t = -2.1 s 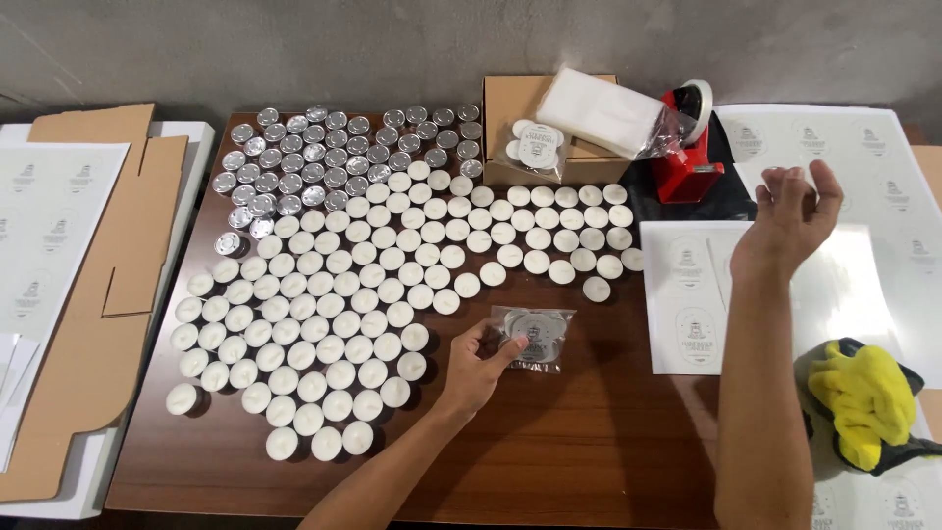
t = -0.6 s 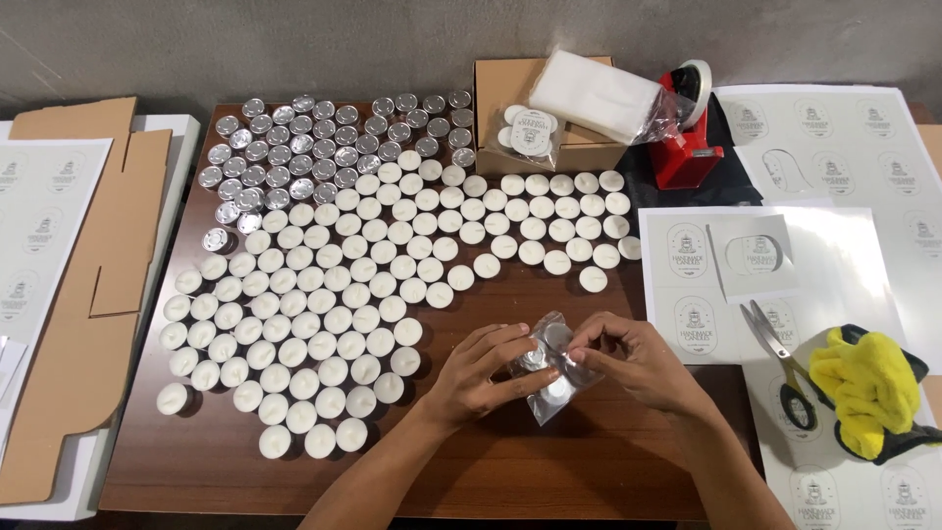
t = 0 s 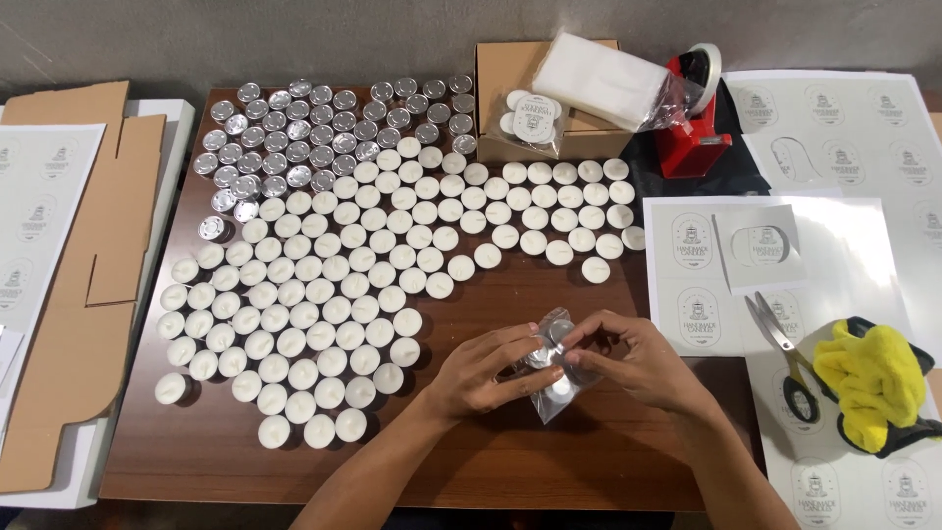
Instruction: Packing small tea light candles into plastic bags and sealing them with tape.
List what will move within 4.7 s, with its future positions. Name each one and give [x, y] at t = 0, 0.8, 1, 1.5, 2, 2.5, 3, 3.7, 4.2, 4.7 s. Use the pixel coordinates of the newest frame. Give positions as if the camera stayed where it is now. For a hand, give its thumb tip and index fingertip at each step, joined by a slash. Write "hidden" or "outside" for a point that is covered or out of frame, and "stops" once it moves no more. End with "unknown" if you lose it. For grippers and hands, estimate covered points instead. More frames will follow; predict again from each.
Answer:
clear labeled bag of tea lights: [555, 365] [558, 363] [557, 364] [554, 363] [565, 368] [566, 367] [559, 361] [564, 418] [564, 407] [564, 422]
left hand: [545, 372]/[564, 373] [546, 369]/[551, 374] [544, 370]/[556, 374] [546, 368]/[559, 372] [549, 375]/[555, 376] [542, 377]/[561, 368] [545, 360]/[549, 364] [539, 410]/[553, 390] [543, 401]/[555, 386] [534, 414]/[557, 398]
right hand: [563, 363]/[559, 347] [575, 366]/[573, 360] [579, 366]/[575, 359] [573, 378]/[559, 337] [586, 362]/[586, 338] [588, 353]/[590, 336] [596, 348]/[600, 322] [579, 367]/[584, 361] [566, 376]/[576, 375] [573, 404]/[565, 392]

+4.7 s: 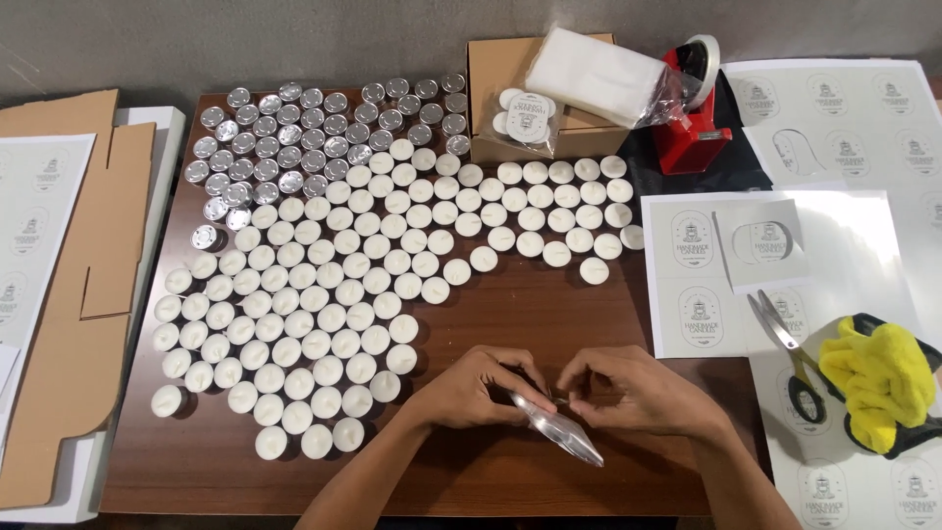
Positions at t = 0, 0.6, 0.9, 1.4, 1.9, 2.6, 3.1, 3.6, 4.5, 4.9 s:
clear labeled bag of tea lights: [561, 428] [561, 417] [559, 401] [555, 382] [556, 389] [559, 399] [561, 405] [543, 347] [550, 337] [546, 333]
left hand: [530, 421]/[553, 404] [542, 415]/[558, 402] [540, 411]/[558, 398] [545, 397]/[564, 396] [548, 412]/[564, 402] [562, 417]/[527, 421] [563, 412]/[538, 417] [532, 355]/[529, 336] [531, 345]/[532, 342] [529, 343]/[532, 339]
right hand: [570, 410]/[561, 398] [567, 398]/[567, 400] [592, 361]/[593, 370] [579, 373]/[571, 377] [569, 381]/[560, 378] [577, 383]/[582, 375] [573, 403]/[552, 388] [558, 369]/[557, 327] [566, 330]/[563, 309] [561, 327]/[560, 305]

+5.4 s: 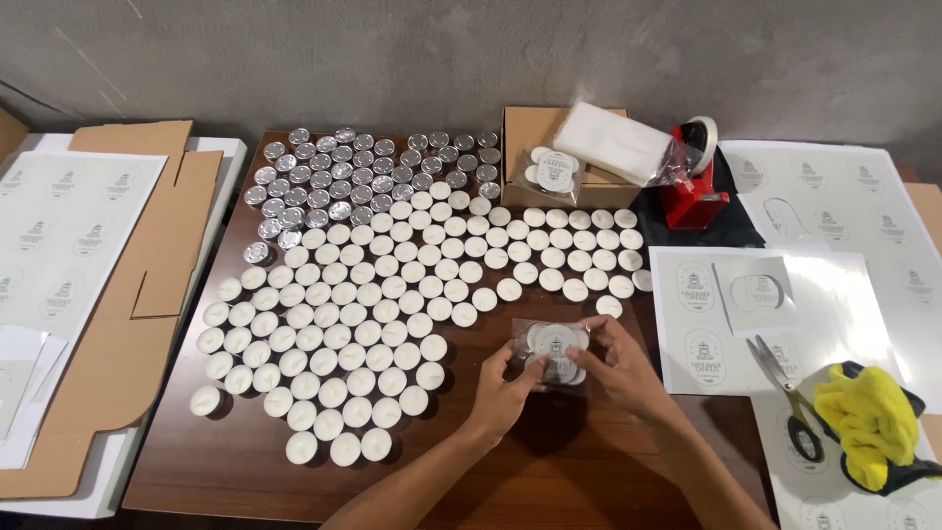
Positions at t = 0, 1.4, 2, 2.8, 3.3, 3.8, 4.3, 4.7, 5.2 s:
clear labeled bag of tea lights: [552, 353] [537, 347] [540, 347] [544, 351] [545, 347] [545, 340] [559, 301] [617, 121] [565, 126]
clear labeled bag of tea lights: hidden [635, 332] [641, 345] [657, 227] [625, 134] [628, 133] [628, 133] hidden hidden
left hand: [547, 358]/[547, 344] [544, 347]/[536, 347] [546, 347]/[538, 348] [540, 352]/[541, 336] [541, 348]/[545, 336] [538, 342]/[535, 328] [532, 343]/[534, 321] [558, 361]/[561, 376] [561, 366]/[563, 382]
right hand: [570, 351]/[572, 333] [621, 357]/[664, 333] [628, 383]/[661, 301] [671, 217]/[655, 195] [636, 114]/[660, 109] [605, 167]/[610, 184] [569, 299]/[566, 278] [639, 104]/[656, 91] [574, 121]/[597, 106]

